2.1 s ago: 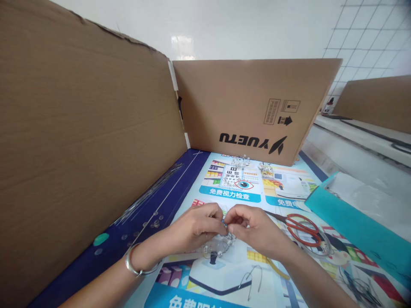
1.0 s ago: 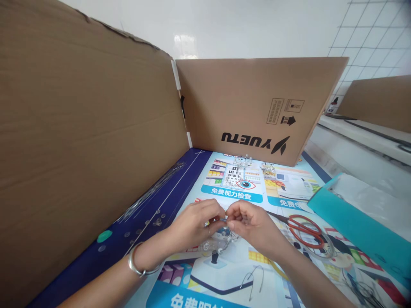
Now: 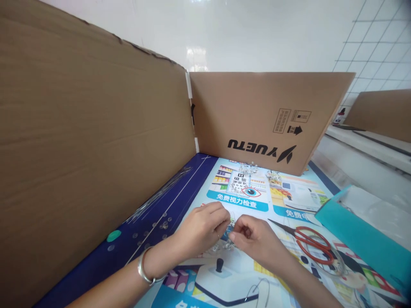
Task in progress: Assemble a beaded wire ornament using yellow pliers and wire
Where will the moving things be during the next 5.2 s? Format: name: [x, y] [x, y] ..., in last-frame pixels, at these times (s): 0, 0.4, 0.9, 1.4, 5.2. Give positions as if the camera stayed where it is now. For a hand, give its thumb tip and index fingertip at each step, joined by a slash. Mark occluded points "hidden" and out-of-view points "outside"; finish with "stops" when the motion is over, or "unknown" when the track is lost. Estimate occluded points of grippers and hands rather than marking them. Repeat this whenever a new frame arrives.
beaded wire ornament: [227, 238] [230, 235] [232, 237] [227, 230] [232, 228]
yellow-handled pliers: [284, 279] [284, 279] [284, 279] [284, 279] [262, 249]
left hand: [188, 217]/[189, 223] [187, 215]/[191, 220] [189, 216]/[192, 220] [184, 207]/[185, 211] [152, 206]/[165, 195]
right hand: [197, 233]/[202, 237] [203, 227]/[205, 233] [204, 227]/[207, 233] [200, 223]/[200, 228] [248, 268]/[235, 251]

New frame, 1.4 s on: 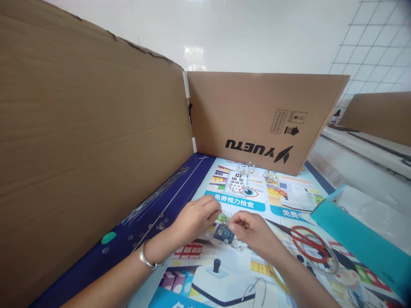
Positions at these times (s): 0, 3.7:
yellow-handled pliers: [275, 274] [259, 249]
left hand: [182, 207]/[183, 211] [149, 206]/[162, 195]
right hand: [197, 223]/[197, 229] [244, 267]/[232, 251]

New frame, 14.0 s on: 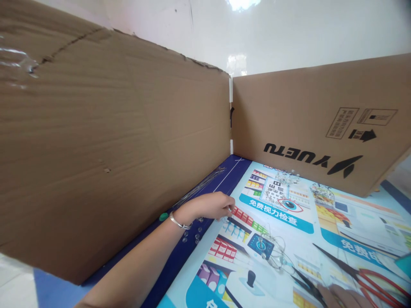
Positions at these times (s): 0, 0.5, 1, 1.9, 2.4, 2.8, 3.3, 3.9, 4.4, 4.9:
small thin wire piece: [231, 209] [230, 207] [255, 208] [273, 258] [273, 259] [283, 272] [285, 274] [287, 275] [282, 254] [278, 250]
left hand: [194, 211]/[196, 212] [192, 205]/[196, 204] [212, 203]/[215, 207] [233, 236]/[227, 239] [235, 237]/[227, 241] [240, 246]/[232, 249] [240, 246]/[232, 249] [240, 248]/[233, 252] [232, 234]/[234, 230] [229, 230]/[229, 227]

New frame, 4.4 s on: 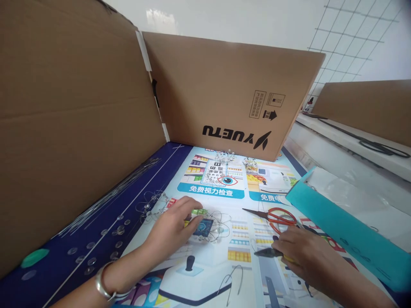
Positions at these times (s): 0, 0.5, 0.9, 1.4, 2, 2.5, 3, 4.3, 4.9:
yellow-handled pliers: [265, 232] [258, 232] [242, 220] [245, 221] [236, 207] [237, 208] [231, 203] [229, 214] [236, 216]
left hand: [162, 213]/[165, 209] [162, 210]/[163, 207] [159, 211]/[161, 208] [160, 212]/[162, 210] [160, 211]/[161, 209] [161, 211]/[162, 210] [162, 211]/[163, 211] [160, 216]/[162, 221] [161, 216]/[163, 221]

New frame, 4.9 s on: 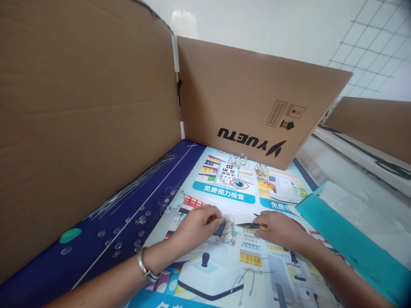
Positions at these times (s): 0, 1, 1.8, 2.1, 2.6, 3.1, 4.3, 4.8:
yellow-handled pliers: [253, 226] [251, 229] [254, 229] [249, 229] [248, 224] [251, 229] [243, 227] [243, 225]
right hand: [221, 230]/[218, 227] [216, 231]/[220, 234] [222, 227]/[230, 238] [218, 227]/[226, 236] [219, 225]/[221, 225] [218, 228]/[224, 237] [225, 230]/[218, 220] [227, 228]/[217, 219]

